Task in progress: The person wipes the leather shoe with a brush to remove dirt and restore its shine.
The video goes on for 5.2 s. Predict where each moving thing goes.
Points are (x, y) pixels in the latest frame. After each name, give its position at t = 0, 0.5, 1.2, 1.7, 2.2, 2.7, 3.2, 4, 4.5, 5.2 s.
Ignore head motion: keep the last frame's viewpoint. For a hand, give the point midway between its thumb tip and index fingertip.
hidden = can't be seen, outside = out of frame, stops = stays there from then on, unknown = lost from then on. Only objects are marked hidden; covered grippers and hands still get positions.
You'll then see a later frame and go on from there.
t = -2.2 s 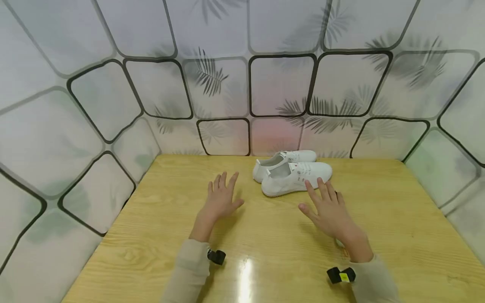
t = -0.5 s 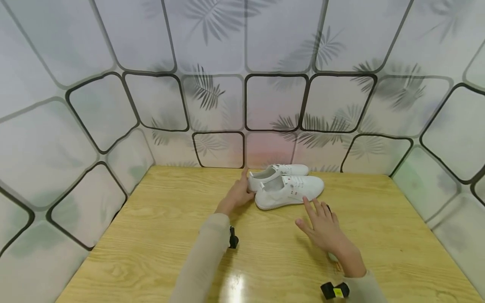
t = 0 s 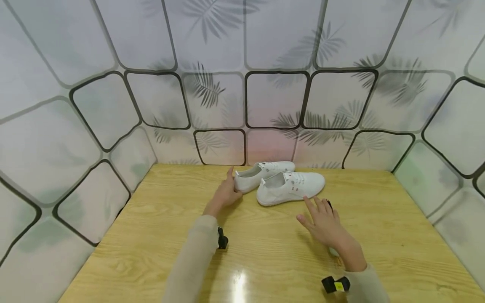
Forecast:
white leather shoe: (261, 173) (251, 177) (241, 184) (238, 186) (227, 190) (217, 197) (214, 209) (237, 214) (249, 216) (265, 217)
left hand: (237, 179) (230, 188) (221, 200) (221, 203) (208, 210) (193, 213) (187, 215) (208, 216) (220, 218) (235, 222)

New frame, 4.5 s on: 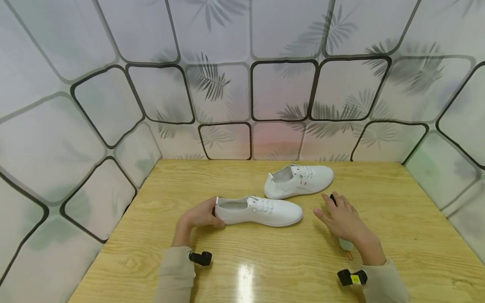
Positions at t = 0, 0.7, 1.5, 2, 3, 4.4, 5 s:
white leather shoe: (258, 211) (273, 212) (271, 213) (272, 213) (273, 212) (272, 206) (272, 204)
pale green shoe brush: (344, 242) (344, 242) (344, 242) (344, 242) (350, 225) stops
left hand: (228, 214) (243, 218) (242, 220) (243, 216) (241, 217) (239, 208) (238, 208)
right hand: (318, 202) (326, 205) (338, 205) (341, 208) (339, 211) (338, 225) (338, 223)

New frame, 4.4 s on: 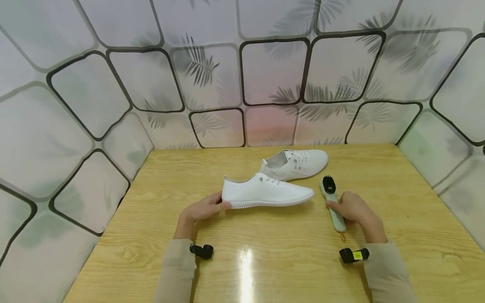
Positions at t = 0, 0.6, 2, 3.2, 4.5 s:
pale green shoe brush: (333, 205) (332, 205) (310, 179) (232, 193) (235, 194)
right hand: (332, 209) (332, 208) (309, 179) (243, 196) (247, 197)

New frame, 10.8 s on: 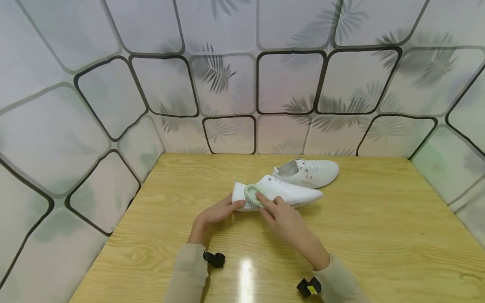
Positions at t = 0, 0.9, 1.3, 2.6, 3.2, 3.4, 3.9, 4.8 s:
pale green shoe brush: (255, 197) (257, 196) (259, 193) (266, 187) (263, 193) (271, 192) (272, 192) (271, 196)
right hand: (260, 201) (262, 201) (263, 198) (268, 195) (268, 197) (270, 196) (274, 196) (273, 201)

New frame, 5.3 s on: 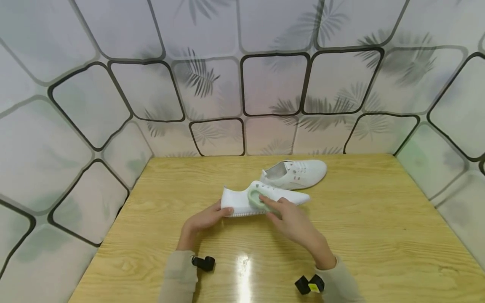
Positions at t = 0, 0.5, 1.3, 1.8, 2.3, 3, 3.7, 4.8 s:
white leather shoe: (268, 194) (268, 194) (259, 200) (260, 201) (261, 202) (269, 196) (260, 199) (260, 200)
pale green shoe brush: (258, 200) (256, 200) (265, 193) (269, 195) (267, 201) (257, 204) (271, 197) (268, 196)
right hand: (261, 206) (260, 204) (267, 201) (270, 201) (270, 204) (264, 206) (274, 201) (273, 197)

